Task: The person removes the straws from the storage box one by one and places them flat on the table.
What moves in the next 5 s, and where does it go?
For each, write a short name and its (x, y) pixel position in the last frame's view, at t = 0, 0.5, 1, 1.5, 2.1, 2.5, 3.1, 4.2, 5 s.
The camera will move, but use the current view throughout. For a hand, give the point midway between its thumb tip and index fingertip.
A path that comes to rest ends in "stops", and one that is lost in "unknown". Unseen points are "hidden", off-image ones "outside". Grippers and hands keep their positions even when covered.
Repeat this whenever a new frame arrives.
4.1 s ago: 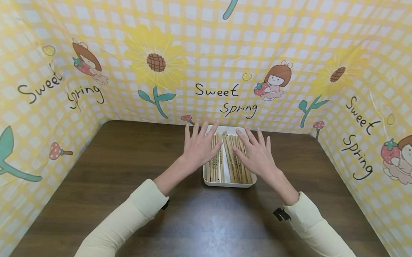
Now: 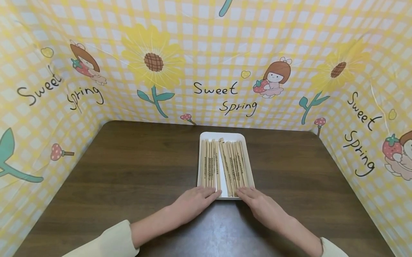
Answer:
paper-wrapped straw: hidden hidden hidden hidden hidden hidden (227, 167) (259, 165) (273, 174)
right hand: (236, 195) (231, 176) (225, 162) (223, 161) (218, 163) (216, 164) (220, 160) (249, 158) (263, 166)

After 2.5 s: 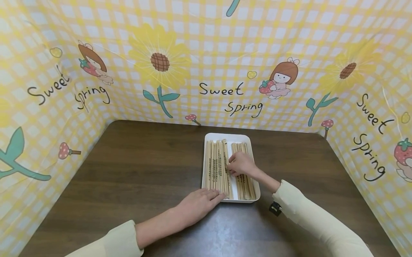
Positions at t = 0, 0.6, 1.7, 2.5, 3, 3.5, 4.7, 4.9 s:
paper-wrapped straw: hidden (231, 169) (265, 167) (279, 176) (283, 176) stops
right hand: (221, 165) (225, 162) (254, 160) (269, 169) (272, 169) (273, 169) (241, 160) (234, 159)

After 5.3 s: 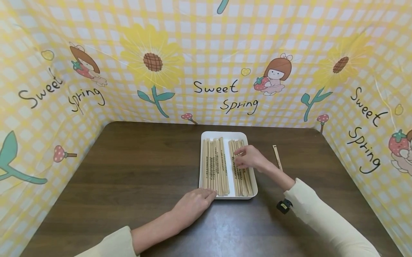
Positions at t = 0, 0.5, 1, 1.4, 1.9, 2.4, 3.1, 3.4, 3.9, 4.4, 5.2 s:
paper-wrapped straw: hidden hidden hidden hidden (233, 167) (237, 167) (259, 162) (271, 166) (285, 170) stops
right hand: (228, 157) (226, 159) (223, 160) (221, 162) (222, 161) (227, 157) (249, 154) (261, 158) (274, 163) stops

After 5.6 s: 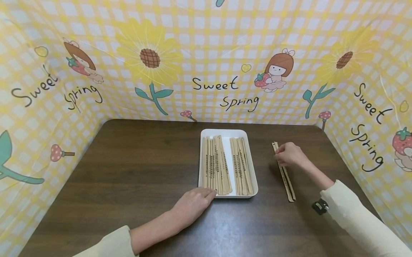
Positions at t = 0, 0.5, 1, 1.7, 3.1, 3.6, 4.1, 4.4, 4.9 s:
paper-wrapped straw: hidden hidden hidden hidden (238, 165) (238, 165) (241, 163) (247, 162) (265, 164)
right hand: (267, 155) (245, 150) (236, 149) (231, 148) (229, 152) (228, 154) (230, 150) (235, 149) (255, 150)

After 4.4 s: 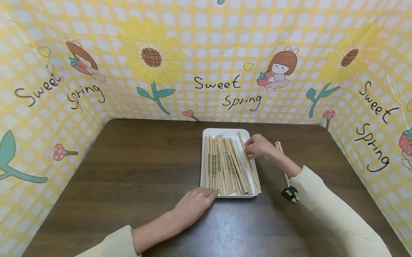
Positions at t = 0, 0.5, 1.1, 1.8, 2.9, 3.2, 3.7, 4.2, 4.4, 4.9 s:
paper-wrapped straw: (249, 162) (267, 163) (288, 168) (292, 171) stops
right hand: (238, 148) (257, 149) (276, 153) (280, 157) (276, 154) (260, 155) (242, 153) (234, 155) stops

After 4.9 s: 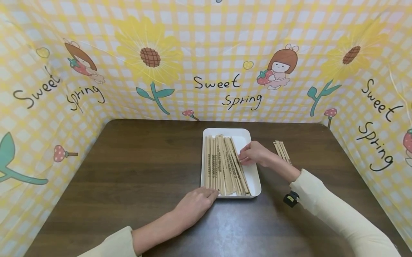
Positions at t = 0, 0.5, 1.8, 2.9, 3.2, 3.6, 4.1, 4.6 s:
paper-wrapped straw: hidden (239, 165) (239, 165) (249, 157) (257, 156) (273, 158) (290, 163) (297, 167)
right hand: (232, 155) (231, 157) (229, 160) (237, 149) (246, 148) (261, 151) (277, 155) (285, 160)

